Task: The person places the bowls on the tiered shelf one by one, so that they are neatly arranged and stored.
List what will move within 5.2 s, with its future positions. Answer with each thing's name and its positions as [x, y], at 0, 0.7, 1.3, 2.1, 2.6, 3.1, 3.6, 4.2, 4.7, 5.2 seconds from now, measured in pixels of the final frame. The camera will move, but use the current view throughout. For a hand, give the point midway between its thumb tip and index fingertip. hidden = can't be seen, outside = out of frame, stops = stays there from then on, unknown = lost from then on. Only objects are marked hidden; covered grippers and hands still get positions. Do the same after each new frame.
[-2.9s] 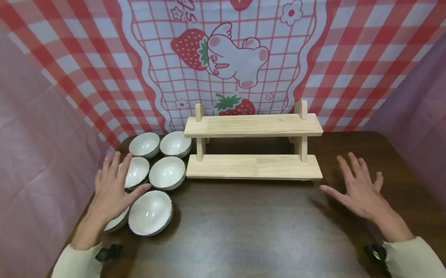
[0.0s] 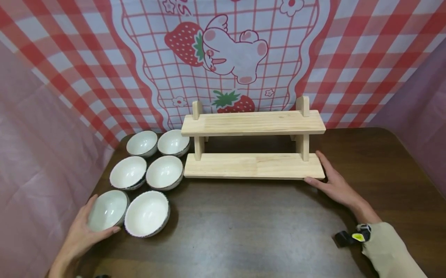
white bowl with thin brown rim: [108, 212] [108, 211] [103, 211] [106, 203] [117, 193] [130, 182] [144, 172] [163, 161] [176, 150] [191, 139]
left hand: [113, 210] [112, 209] [108, 209] [111, 200] [122, 189] [134, 178] [149, 169] [166, 156] [179, 145] [193, 135]

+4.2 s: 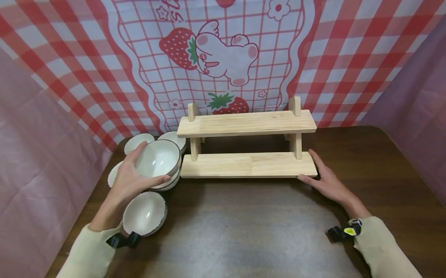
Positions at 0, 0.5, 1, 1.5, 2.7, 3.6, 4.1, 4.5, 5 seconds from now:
white bowl with thin brown rim: [158, 161] [170, 150] [185, 139] [203, 126] [235, 112] [262, 107] [276, 107] [285, 106] [289, 106]
left hand: [162, 157] [174, 146] [188, 135] [206, 124] [238, 110] [263, 107] [277, 106] [286, 106] [289, 104]

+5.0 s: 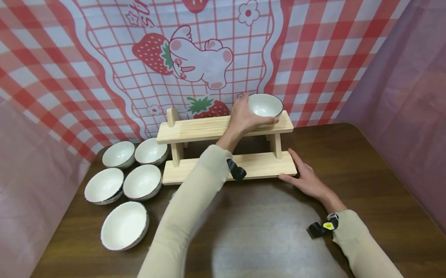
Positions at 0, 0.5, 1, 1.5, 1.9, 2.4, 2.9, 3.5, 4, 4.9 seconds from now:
left hand: [266, 106] [268, 106] [266, 102] [259, 101] [249, 103] [234, 111] [224, 124] [211, 146] [194, 159] [157, 181]

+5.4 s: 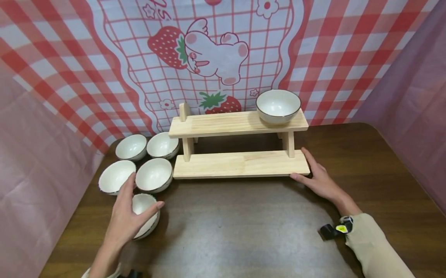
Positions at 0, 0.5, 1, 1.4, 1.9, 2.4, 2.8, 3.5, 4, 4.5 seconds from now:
left hand: [154, 186] [145, 196] [144, 203] [145, 210] [143, 214] [142, 215] [142, 214] [141, 214] [141, 213] [144, 209]

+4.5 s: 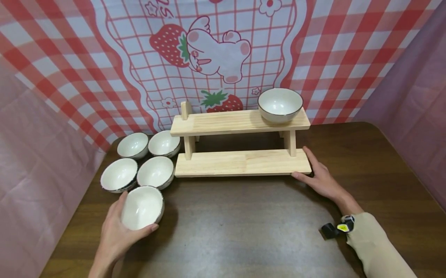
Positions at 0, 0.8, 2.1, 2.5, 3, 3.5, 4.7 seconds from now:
white bowl with speckled rim: [142, 208] [152, 197] [173, 172] [181, 163] [188, 151] [197, 138] [221, 114]
left hand: [146, 207] [157, 196] [177, 170] [184, 161] [192, 148] [200, 136] [227, 115]

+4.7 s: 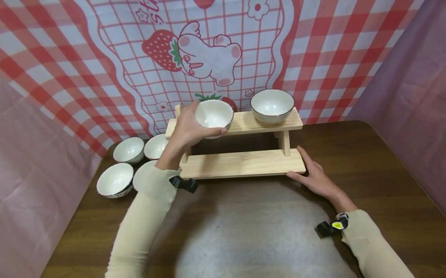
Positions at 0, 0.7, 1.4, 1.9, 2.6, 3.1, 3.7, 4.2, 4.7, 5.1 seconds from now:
white bowl with speckled rim: [214, 117] [225, 111] stops
left hand: [220, 117] [230, 110] [235, 107] [233, 106] [228, 103] [210, 110] [187, 122] [165, 136] [140, 147] [123, 155]

